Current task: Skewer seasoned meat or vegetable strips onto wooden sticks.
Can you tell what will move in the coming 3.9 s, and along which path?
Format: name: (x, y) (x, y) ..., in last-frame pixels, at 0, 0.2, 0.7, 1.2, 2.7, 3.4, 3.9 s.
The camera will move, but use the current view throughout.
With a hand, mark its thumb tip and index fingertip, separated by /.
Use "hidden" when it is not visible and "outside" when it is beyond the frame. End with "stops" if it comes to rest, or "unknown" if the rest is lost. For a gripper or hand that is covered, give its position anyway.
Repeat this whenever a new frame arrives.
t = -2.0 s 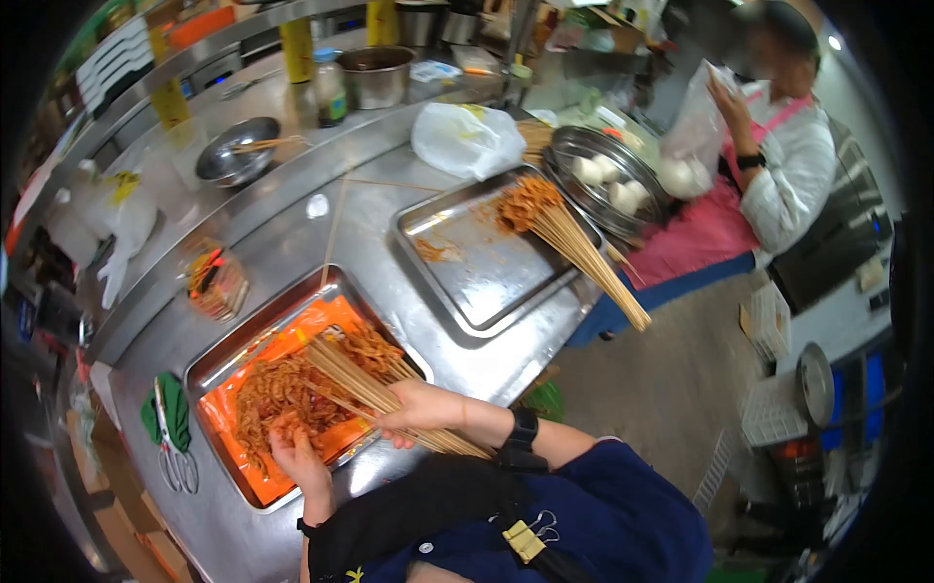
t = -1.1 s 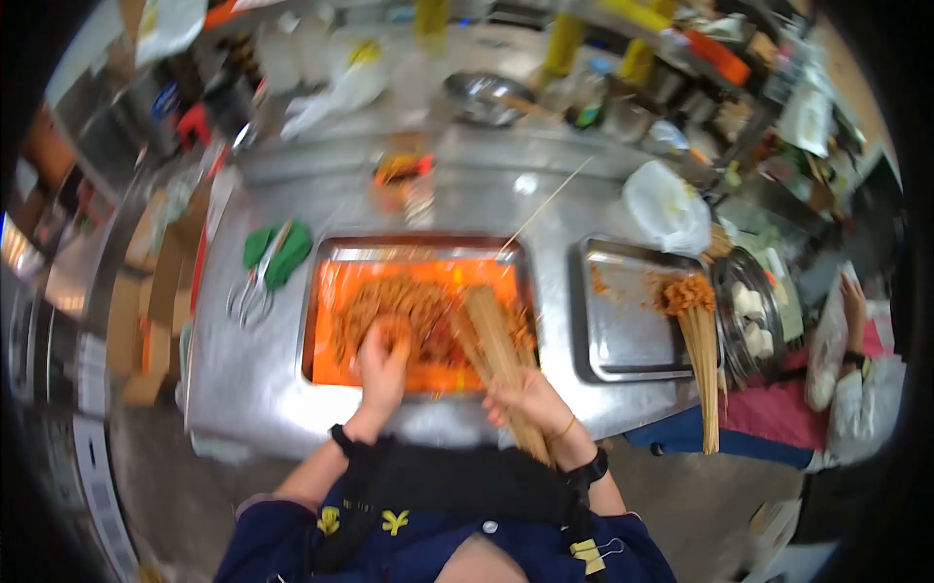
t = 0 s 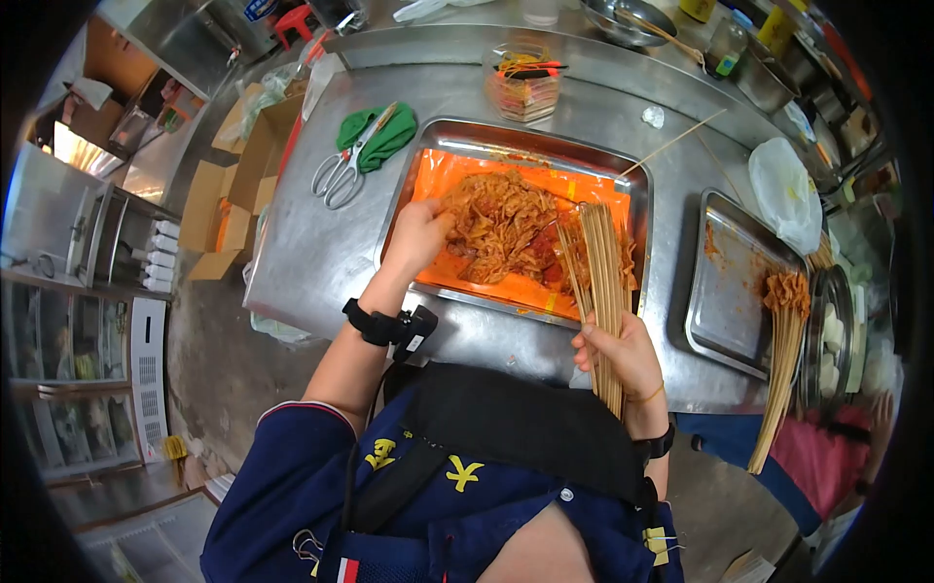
bundle of wooden skewers: (606, 299) (605, 300) (594, 298) stops
seasoned meat strip: (451, 222) (450, 222) (489, 213) (518, 218) (535, 242) stops
left hand: (454, 216)/(454, 218) (456, 211)/(460, 213) (491, 213)/(495, 217) (515, 211)/(522, 215) (533, 231)/(534, 222) (527, 226)/(538, 226) (538, 235)/(537, 227)

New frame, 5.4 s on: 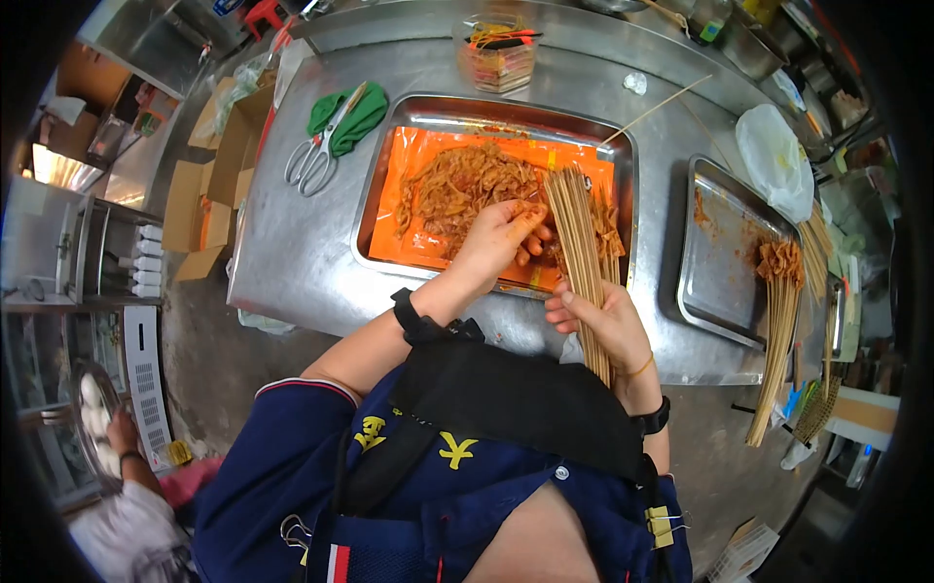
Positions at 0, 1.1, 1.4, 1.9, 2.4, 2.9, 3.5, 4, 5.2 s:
seasoned meat strip: hidden hidden hidden hidden hidden (446, 187) (500, 182) (498, 174) (508, 194)
left hand: (541, 215)/(544, 218) (497, 202)/(499, 203) (436, 187)/(440, 171) (446, 224)/(453, 195) (437, 236)/(428, 223) (448, 186)/(452, 177) (488, 178)/(493, 170) (496, 167)/(494, 157) (497, 180)/(501, 175)

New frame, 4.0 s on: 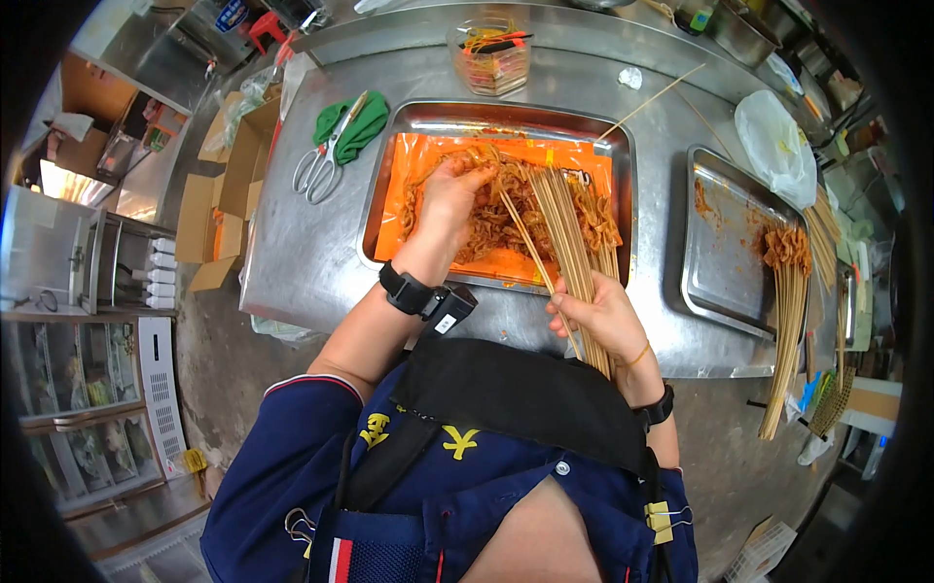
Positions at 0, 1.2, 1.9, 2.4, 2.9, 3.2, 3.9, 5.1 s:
seasoned meat strip: (493, 172) (504, 191) (509, 191) (527, 219) (528, 218) (546, 220) hidden hidden
left hand: (491, 165)/(489, 156) (492, 178)/(497, 174) (495, 176)/(508, 177) (527, 214)/(531, 209) (526, 205)/(522, 193) (539, 204)/(534, 196) (543, 214)/(544, 226) (437, 194)/(425, 188)

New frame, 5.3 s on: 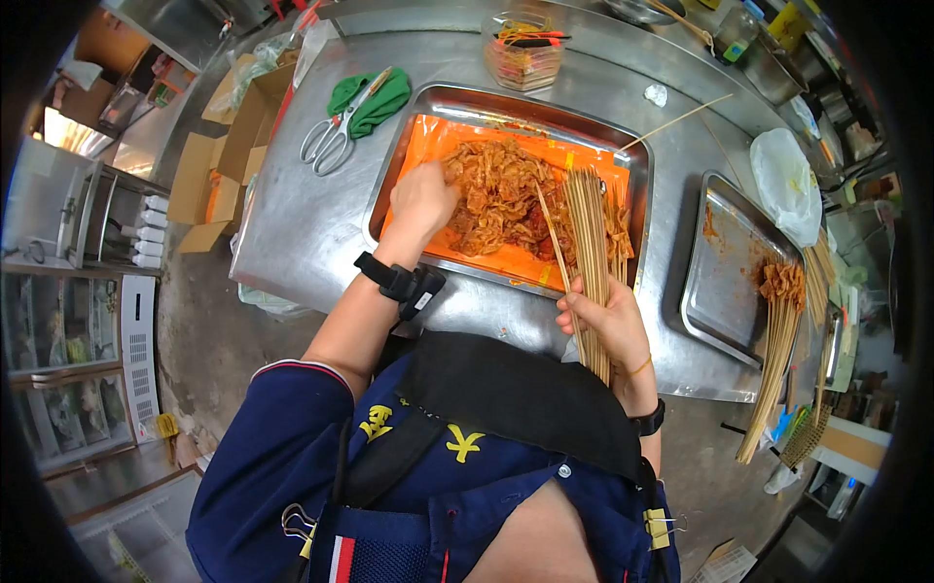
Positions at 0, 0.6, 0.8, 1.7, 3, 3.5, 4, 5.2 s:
seasoned meat strip: hidden hidden (470, 217) (530, 176) (530, 192) (536, 213) (533, 193) (553, 228)
left hand: (456, 189)/(438, 181) (468, 209)/(467, 209) (468, 217)/(463, 219) (525, 165)/(527, 164) (525, 177)/(521, 175) (532, 196)/(538, 193) (526, 176)/(534, 177) (546, 209)/(541, 189)

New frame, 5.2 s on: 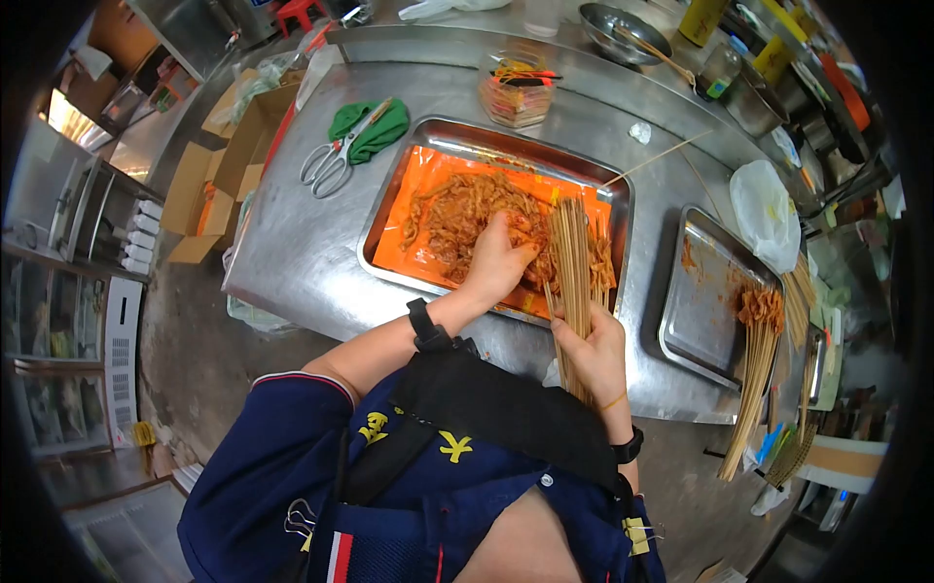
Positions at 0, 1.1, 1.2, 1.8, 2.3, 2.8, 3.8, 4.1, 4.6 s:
seasoned meat strip: hidden hidden hidden hidden hidden (424, 213) (500, 203) (501, 204) (516, 222)
left hand: (531, 240)/(527, 221) (534, 246)/(533, 251) (532, 246)/(532, 251) (518, 219)/(526, 218) (472, 209)/(476, 199) (423, 216)/(425, 203) (502, 201)/(510, 194) (500, 197)/(507, 190) (518, 221)/(522, 209)
right hand: (565, 318)/(567, 311) (555, 313)/(552, 306) (555, 314)/(552, 310) (550, 322)/(550, 317) stops

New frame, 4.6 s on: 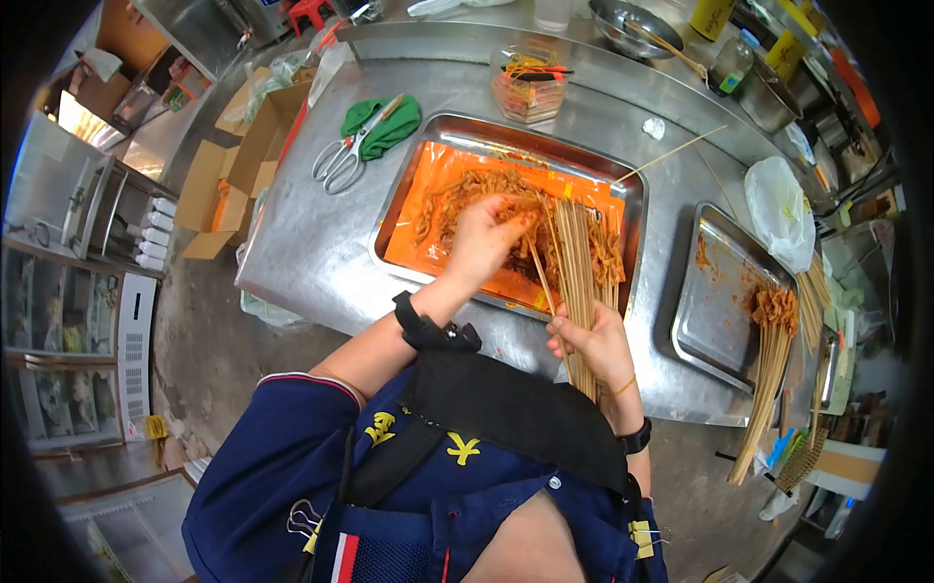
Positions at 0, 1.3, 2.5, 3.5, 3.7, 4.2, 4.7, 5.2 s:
seasoned meat strip: hidden hidden hidden hidden hidden hidden (443, 187) (517, 212)
left hand: (529, 216)/(534, 204) (525, 219)/(530, 210) (548, 237)/(548, 230) (546, 241)/(547, 249) (544, 240)/(544, 245) (428, 181)/(435, 172) (445, 197)/(444, 195) (514, 201)/(512, 204)

